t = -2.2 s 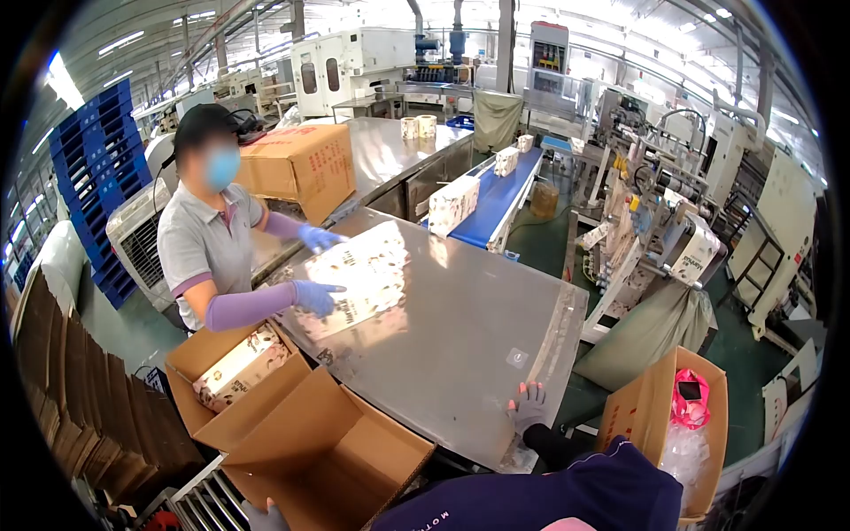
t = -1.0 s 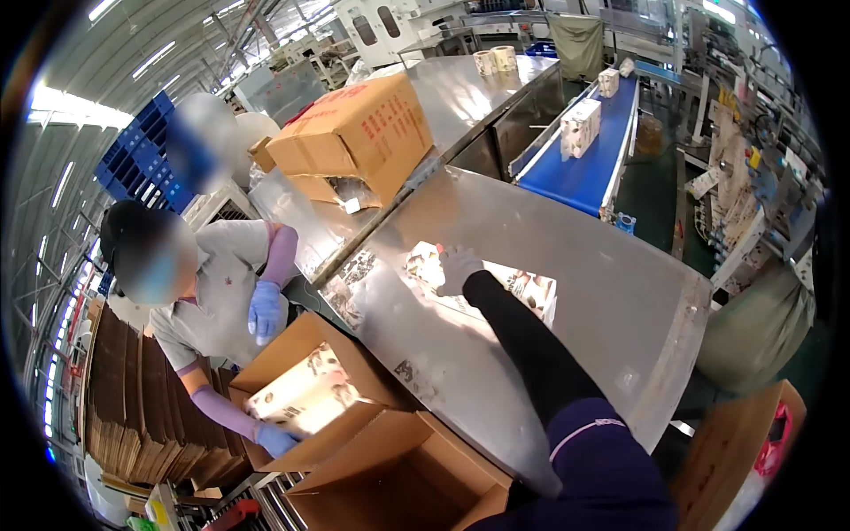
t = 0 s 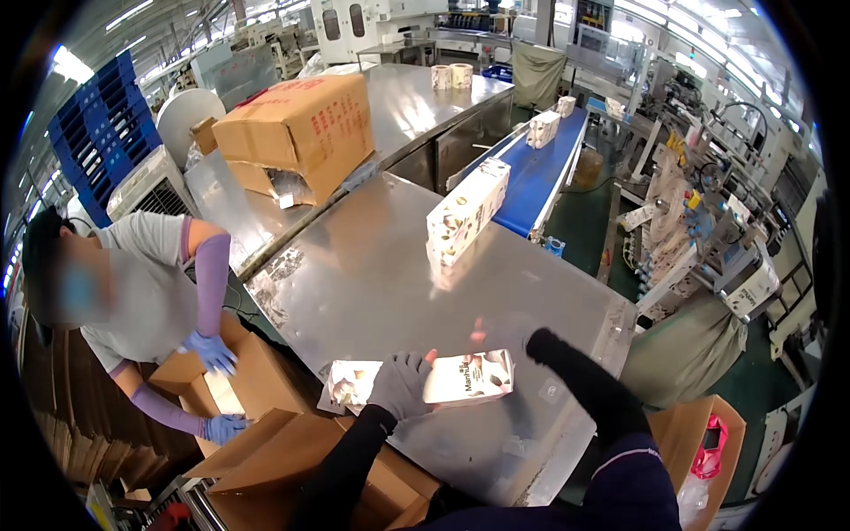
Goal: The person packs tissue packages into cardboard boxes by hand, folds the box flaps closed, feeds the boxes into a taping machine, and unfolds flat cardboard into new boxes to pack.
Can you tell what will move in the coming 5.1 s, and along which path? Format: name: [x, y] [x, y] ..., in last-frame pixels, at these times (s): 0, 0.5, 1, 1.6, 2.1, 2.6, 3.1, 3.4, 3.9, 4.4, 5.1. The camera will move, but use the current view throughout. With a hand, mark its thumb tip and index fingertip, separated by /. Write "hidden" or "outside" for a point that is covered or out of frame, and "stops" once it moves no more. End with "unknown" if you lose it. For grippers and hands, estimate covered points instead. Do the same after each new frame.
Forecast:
floral tissue package: [422, 380] [420, 371] [404, 480] [371, 521] [372, 512] hidden hidden hidden hidden hidden hidden
floral tissue package: [467, 210] [430, 255] [459, 314] [317, 503] [367, 498] [370, 499] [373, 496] [388, 499] [388, 499] [388, 499] hidden
floral tissue package: [543, 129] [543, 129] [543, 129] [543, 129] [543, 129] [434, 233] [440, 321] [421, 400] [429, 372] [434, 409] outside
floral tissue package: [566, 105] [566, 105] [566, 105] [566, 105] [566, 105] [566, 105] [566, 105] [566, 105] [439, 220] [426, 311] [237, 528]
left hand: [437, 404]/[429, 351] [434, 398]/[436, 350] [408, 475]/[436, 445] [386, 530]/[369, 516] [344, 513]/[328, 506] [353, 522]/[344, 515] [361, 522]/[353, 511] [425, 431]/[418, 378] [440, 399]/[439, 356] [438, 410]/[442, 381] outside/[355, 518]
right hand: [476, 343]/[476, 327] [391, 265]/[395, 239] [472, 340]/[487, 305] [346, 506]/[317, 478] [376, 482]/[351, 472] [389, 248]/[395, 230] [447, 345]/[463, 295] [472, 402]/[457, 368] [425, 225]/[416, 213] [445, 322]/[452, 278] [336, 511]/[299, 483]

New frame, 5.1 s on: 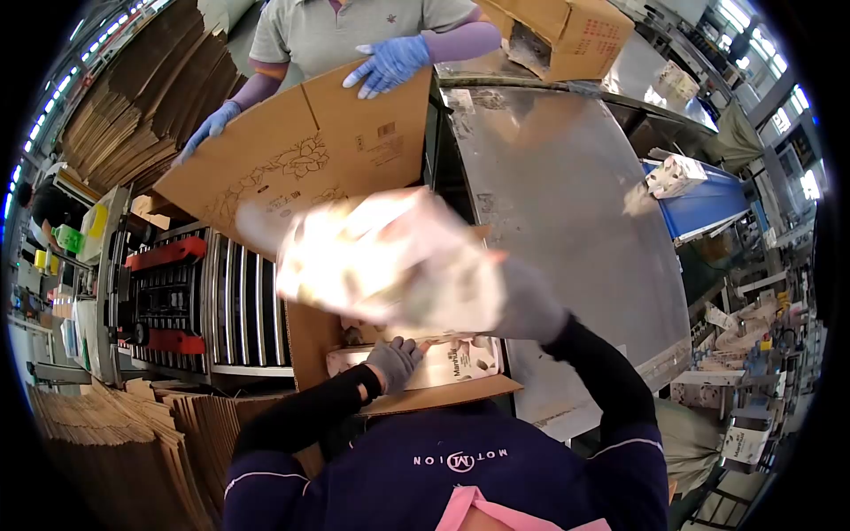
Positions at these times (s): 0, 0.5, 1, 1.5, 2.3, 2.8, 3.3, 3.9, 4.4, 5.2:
floral tissue package: [414, 364] [414, 364] [445, 354] [433, 335] [416, 308] [420, 338] [424, 361] [416, 360] [426, 362] [427, 358]
floral tissue package: [392, 263] [404, 289] [405, 286] [405, 286] [405, 286] [405, 286] [405, 286] [405, 286] [405, 286] hidden
floral tissue package: [675, 175] [675, 175] [675, 175] [675, 175] [675, 175] [675, 175] [675, 175] [675, 175] [648, 174] [651, 255]
small clear plastic packet: hidden hidden hidden hidden outside outside [546, 358] hidden hidden hidden
left hand: [404, 380]/[420, 341] [394, 372]/[406, 340] [396, 375]/[401, 338] [404, 370]/[408, 342] [361, 339]/[365, 331] [364, 366]/[375, 345] [385, 385]/[377, 363] [385, 388]/[381, 364] [410, 357]/[404, 332] [579, 265]/[592, 217]
right hand: [476, 311]/[479, 259] [412, 341]/[407, 304] [571, 397]/[592, 372] outside outside outside [550, 371]/[549, 356] [525, 295]/[521, 268] [634, 177]/[633, 154] [609, 348]/[631, 343]

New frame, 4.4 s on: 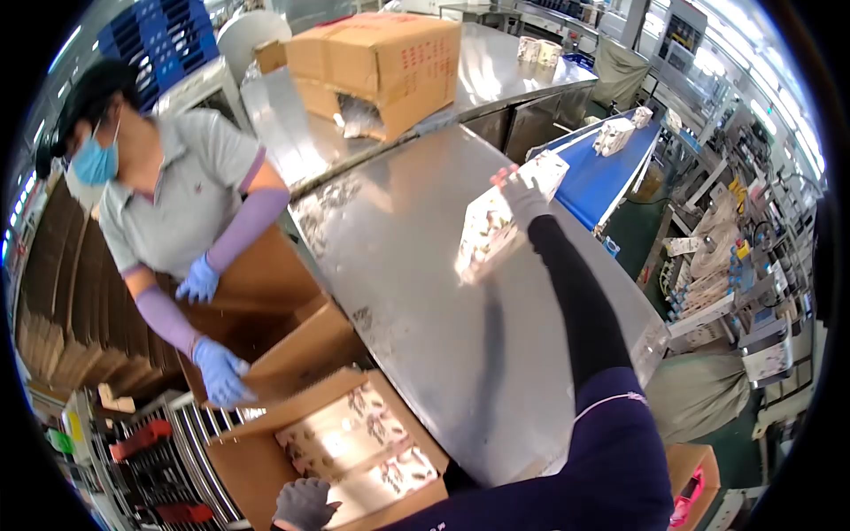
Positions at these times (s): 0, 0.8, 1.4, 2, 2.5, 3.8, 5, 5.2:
brown cardboard box: [332, 458] [332, 458] [332, 458] [332, 458] [332, 458] [225, 492] [213, 491] [174, 472]
floral tissue package: [511, 212] [471, 314] [474, 346] [468, 375] [306, 476] [226, 497] hidden hidden
floral tissue package: [614, 135] [614, 135] [614, 135] [521, 256] [457, 353] [206, 467] hidden hidden
left hand: [340, 503]/[327, 483] [473, 352]/[466, 296] [482, 374]/[479, 321] [479, 387]/[489, 355] [309, 499]/[291, 467] [207, 499]/[203, 497] [181, 464]/[175, 451] [166, 462]/[155, 447]
right hand: [508, 208]/[497, 183] [560, 394]/[583, 376] [582, 234]/[588, 206] [496, 254]/[507, 219] [501, 368]/[513, 321] [250, 519]/[241, 487] [265, 492]/[278, 474] [220, 466]/[233, 450]

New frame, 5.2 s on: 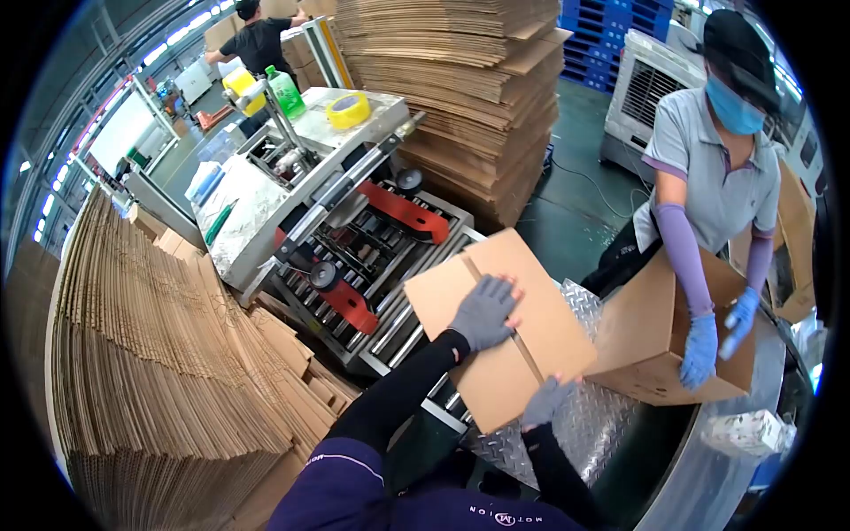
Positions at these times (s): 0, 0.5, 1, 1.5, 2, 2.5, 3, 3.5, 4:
brown cardboard box: [499, 325] [410, 251] [358, 266] [358, 266] [358, 266] hidden hidden hidden hidden
brown cardboard box: hidden hidden [71, 314] [71, 314] hidden hidden outside outside outside
left hand: [515, 313]/[516, 284] [419, 239]/[403, 215] [468, 394]/[447, 372] unknown
right hand: [555, 378]/[575, 379] [474, 267]/[497, 263] [463, 359]/[466, 345] [545, 506]/[550, 496] [551, 503]/[554, 496] unknown

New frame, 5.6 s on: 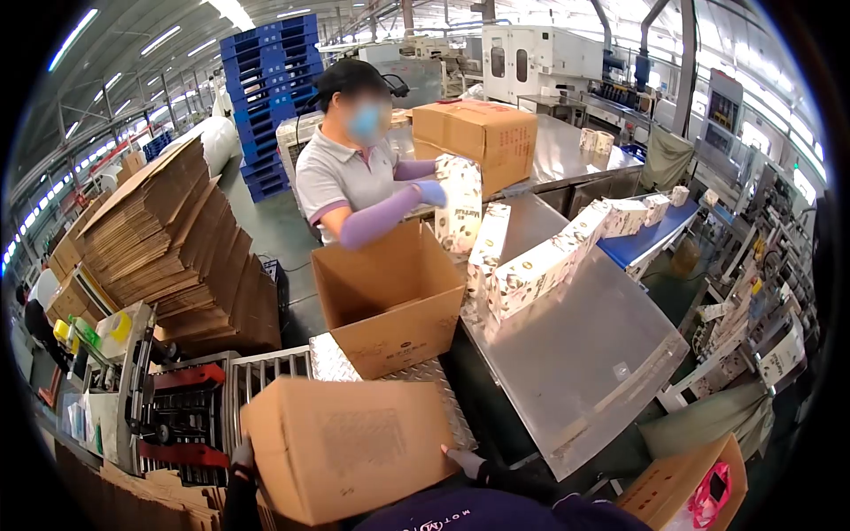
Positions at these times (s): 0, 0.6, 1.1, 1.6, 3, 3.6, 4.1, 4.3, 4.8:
brown cardboard box: [352, 445] [427, 374] [420, 399] [396, 412] hidden [418, 393] [414, 395] [422, 386] [422, 388]
floral tissue package: [531, 276] [531, 276] [531, 276] [531, 276] [531, 276] [531, 276] [531, 276] [604, 253] [567, 285]
left hand: [246, 427]/[256, 428] [311, 435]/[336, 435] [315, 415]/[302, 398] [309, 414]/[304, 408] unknown
right hand: [443, 447]/[441, 447] [374, 462]/[369, 428] [491, 395]/[507, 346] [475, 404]/[470, 391] unknown

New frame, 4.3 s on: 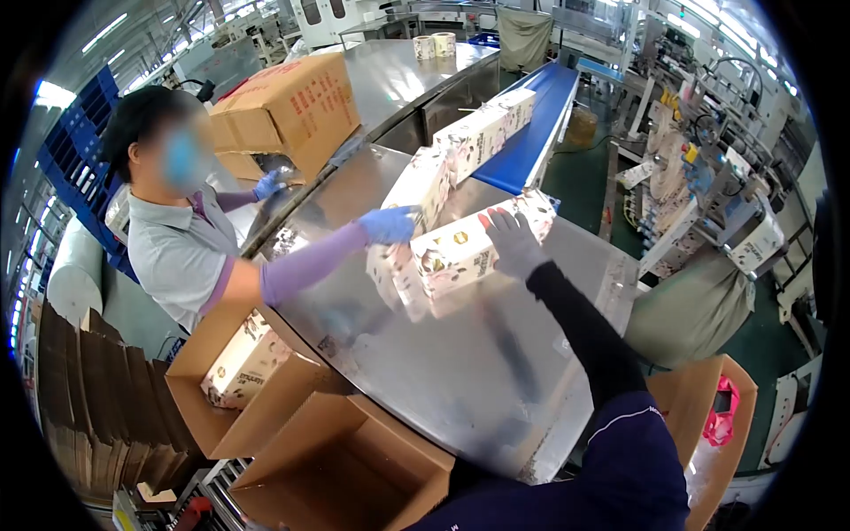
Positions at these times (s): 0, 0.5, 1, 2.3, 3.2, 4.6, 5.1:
floral tissue package: [481, 242] [440, 309] [444, 318] [385, 501] [395, 495] [397, 503] [393, 495]
floral tissue package: [511, 112] [511, 112] [511, 112] [251, 502] [382, 485] [376, 469] [367, 471]
small clear packet with white insert: hidden hidden hidden hidden hidden [656, 472] [378, 498]
left hand: [284, 524]/[241, 510] [446, 363]/[417, 308] [450, 339]/[430, 302] [385, 524]/[361, 496] [367, 530]/[354, 509] [367, 530]/[352, 516] [375, 513]/[378, 490]
right hand: [497, 257]/[485, 217] [440, 330]/[425, 294] [480, 201]/[478, 174] [334, 500]/[292, 465] [653, 429]/[675, 413] [663, 469]/[652, 463] [366, 482]/[354, 478]

